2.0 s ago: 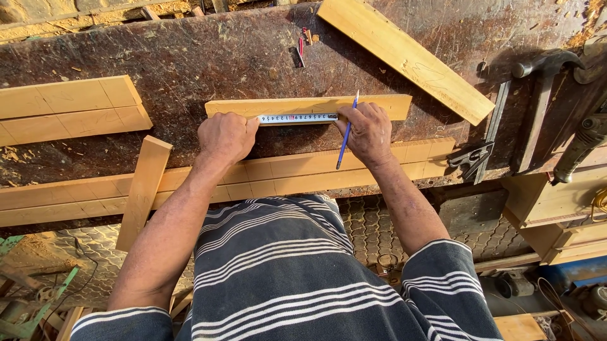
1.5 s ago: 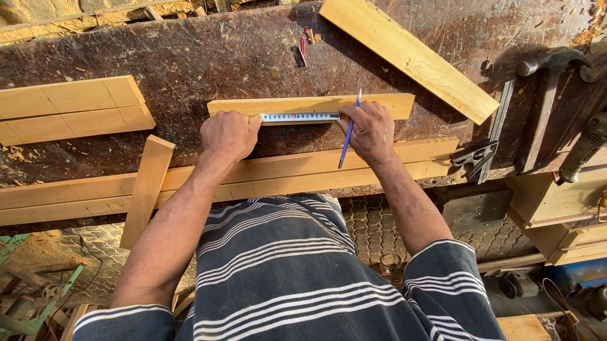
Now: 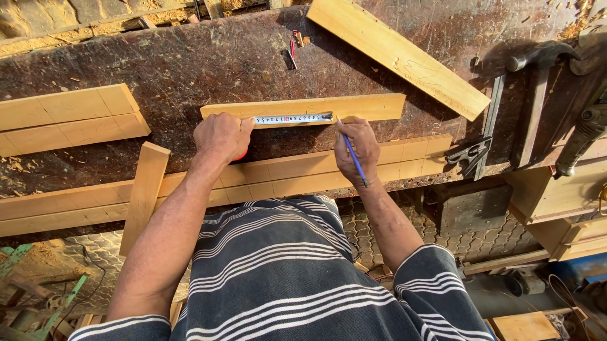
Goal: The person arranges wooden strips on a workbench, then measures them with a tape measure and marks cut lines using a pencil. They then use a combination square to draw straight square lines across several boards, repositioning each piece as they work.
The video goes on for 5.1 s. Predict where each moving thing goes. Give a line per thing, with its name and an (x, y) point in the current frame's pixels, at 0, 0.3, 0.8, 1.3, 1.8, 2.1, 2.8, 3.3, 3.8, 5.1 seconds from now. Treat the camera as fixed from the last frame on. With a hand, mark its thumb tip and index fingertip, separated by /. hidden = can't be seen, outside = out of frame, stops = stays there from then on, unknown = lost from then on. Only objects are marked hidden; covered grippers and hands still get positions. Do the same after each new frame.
red tape measure: (238, 150) (238, 151) (238, 151) (238, 153) (237, 151) (237, 151) (236, 152) (228, 197) (206, 207) (186, 202)
blue pencil: (352, 153) (350, 152) (346, 149) (348, 153) (306, 131) (311, 128) (308, 128) (310, 132) (372, 139) (337, 124)
left hand: (254, 123)/(236, 136) (254, 124)/(236, 139) (254, 123)/(237, 139) (253, 123)/(237, 137) (253, 122)/(236, 136) (252, 123)/(236, 139) (252, 123)/(238, 138) (253, 175)/(235, 191) (236, 200)/(220, 207) (238, 190)/(222, 188)
right hand: (342, 132)/(342, 128) (339, 129)/(339, 126) (334, 126)/(335, 123) (334, 128)/(335, 126) (281, 124)/(278, 120) (285, 121)/(282, 117) (284, 123)/(282, 120) (286, 123)/(283, 119) (347, 113)/(343, 110) (320, 126)/(328, 101)

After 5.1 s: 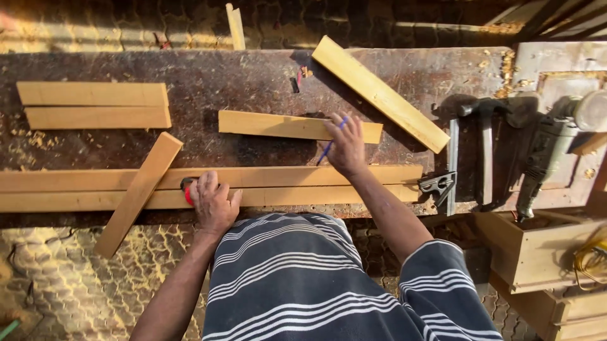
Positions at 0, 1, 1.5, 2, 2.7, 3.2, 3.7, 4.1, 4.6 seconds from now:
blue pencil: (332, 140) (312, 172) (279, 181) (280, 183) (298, 173) (450, 184) (453, 191) (338, 165) (320, 128)
combination square: (448, 178) (448, 178) (448, 178) (448, 178) (448, 178) (453, 158) (450, 171) (323, 146) (257, 129)
short wooden board with pencil marks: (301, 127) (301, 127) (301, 127) (301, 127) (301, 127) (301, 127) (301, 127) (301, 127) (308, 113)
left hand: (240, 194)/(225, 190) (162, 178)/(139, 172) (143, 179)/(138, 176) (120, 175)/(119, 174) (160, 172)/(147, 166) (272, 172)/(267, 160) (310, 180)/(304, 175) (317, 177)/(319, 169) (239, 143)/(241, 137)
right hand: (318, 142)/(326, 120) (300, 171)/(306, 156) (270, 178)/(279, 161) (270, 182)/(282, 166) (288, 171)/(296, 159) (439, 179)/(457, 173) (432, 189)/(454, 182) (313, 174)/(330, 156) (311, 128)/(317, 121)

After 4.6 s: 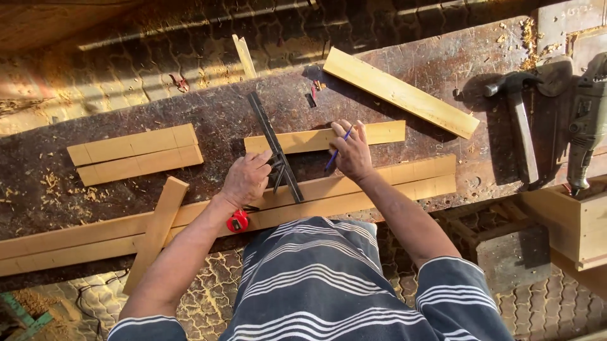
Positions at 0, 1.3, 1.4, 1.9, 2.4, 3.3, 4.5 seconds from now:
blue pencil: (339, 149) (319, 140) (318, 142) (299, 138) (291, 138) (330, 146) (388, 138)
combination square: (280, 161) (274, 133) (273, 135) (273, 134) (272, 135) (304, 132) (305, 138)
short wooden board with pencil marks: (325, 138) (296, 112) (296, 112) (296, 112) (296, 112) (308, 117) (306, 128)
left hand: (265, 177)/(266, 171) (251, 152)/(249, 150) (252, 151)/(249, 150) (251, 150)/(248, 150) (249, 152)/(247, 151) (280, 148)/(277, 148) (281, 152)/(279, 153)
right hand: (330, 150)/(335, 144) (311, 128)/(311, 120) (309, 129)/(308, 123) (293, 129)/(292, 121) (282, 129)/(282, 119) (321, 135)/(320, 127) (380, 134)/(385, 122)

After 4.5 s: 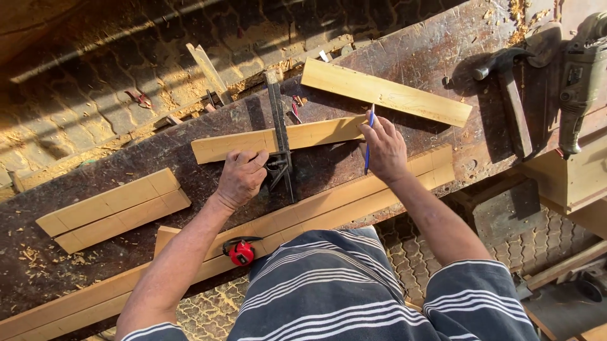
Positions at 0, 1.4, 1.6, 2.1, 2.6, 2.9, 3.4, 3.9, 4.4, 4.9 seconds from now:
blue pencil: (369, 139) (347, 130) (347, 129) (349, 128) (350, 147) (344, 142) (359, 166) (297, 129) (303, 165) (245, 154)
combination square: (284, 154) (321, 140) (323, 138) (324, 140) (323, 141) (321, 142) (312, 155) (221, 215) (233, 171) (229, 157)
short wooden board with pencil marks: (283, 138) (251, 142) (251, 141) (251, 140) (249, 141) (249, 141) (249, 141) (255, 144) (281, 153) (258, 152)
left hand: (262, 173)/(259, 174) (303, 160)/(300, 161) (304, 160)/(301, 160) (304, 159)/(301, 159) (304, 160)/(302, 159) (303, 161)/(300, 160) (296, 171)/(291, 170) (242, 238)/(230, 212) (241, 176)/(256, 176) (252, 161)/(259, 174)
right hand: (361, 135)/(365, 124) (338, 131)/(337, 119) (339, 132)/(337, 118) (338, 133)/(339, 116) (344, 139)/(343, 129) (332, 134)/(335, 127) (348, 162)/(345, 154) (295, 151)/(284, 137) (291, 170)/(290, 155) (237, 155)/(229, 147)

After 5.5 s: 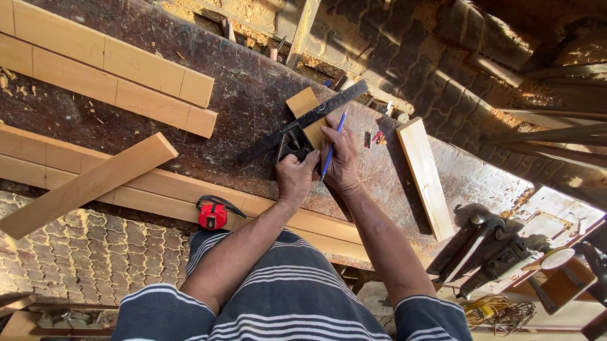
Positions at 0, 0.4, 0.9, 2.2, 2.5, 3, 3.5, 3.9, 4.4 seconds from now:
blue pencil: (333, 145) (362, 143) (331, 97) (364, 195) (357, 197) (345, 267) (379, 254) (456, 205) (467, 196)
combination square: (296, 128) (293, 129) (292, 127) (244, 193) (196, 241) (187, 195) (192, 183) (189, 171) (178, 176)
short wooden board with pencil marks: (330, 152) (331, 158) (331, 158) (343, 163) (336, 163) (342, 137) stops
short pale wooden board: (425, 179) (425, 179) (425, 179) (425, 179) (425, 179) (425, 179) (425, 179) (443, 164) (450, 156)
left hand: (316, 152)/(310, 165) (316, 146)/(305, 163) (314, 145)/(300, 164) (250, 204)/(250, 213) (211, 244)/(214, 260) (198, 191)/(204, 205) (210, 181)/(221, 193) (197, 174)/(204, 172) (205, 214)/(209, 221)
right hand: (325, 140)/(324, 129) (353, 132)/(349, 119) (315, 103)/(312, 104) (353, 198)/(363, 189) (349, 198)/(357, 191) (335, 263)/(340, 254) (362, 250)/(378, 243) (433, 199)/(464, 194) (445, 196)/(462, 182)

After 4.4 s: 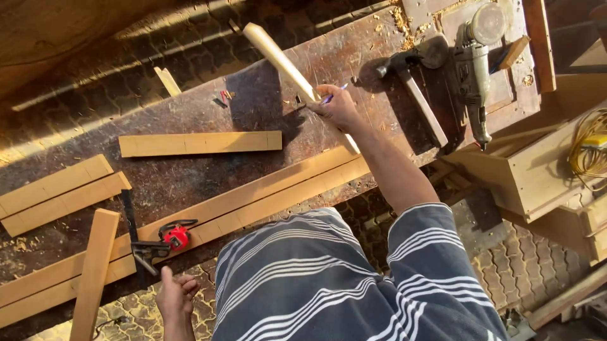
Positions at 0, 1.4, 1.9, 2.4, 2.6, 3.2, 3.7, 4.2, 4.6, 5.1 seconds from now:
blue pencil: (332, 96) (236, 139) (328, 117) (340, 146) (343, 142) (345, 145) (346, 145) (346, 145) (348, 145) (344, 144)
short wooden board with pencil marks: (201, 143) (183, 154) (237, 141) (233, 136) stops
short pale wooden board: (302, 87) (234, 189) (244, 180) (251, 157) (253, 153) (253, 157) (253, 157) (256, 157) (257, 157) (247, 156)
left hand: (161, 270)/(177, 276) (173, 211)/(175, 206) (182, 199)/(182, 198) (193, 186)/(182, 186) (189, 180)/(180, 179) (183, 181)/(175, 172) (181, 181)/(176, 164) (182, 184)/(169, 163) (179, 183)/(177, 165) (177, 177)/(170, 163)
right hand: (312, 112)/(320, 92) (239, 171)/(227, 145) (307, 131)/(310, 110) (320, 152)/(326, 137) (321, 148)/(326, 135) (324, 153)/(329, 137) (326, 154)/(330, 136) (326, 154)/(330, 136) (328, 155)/(332, 137) (324, 153)/(327, 135)

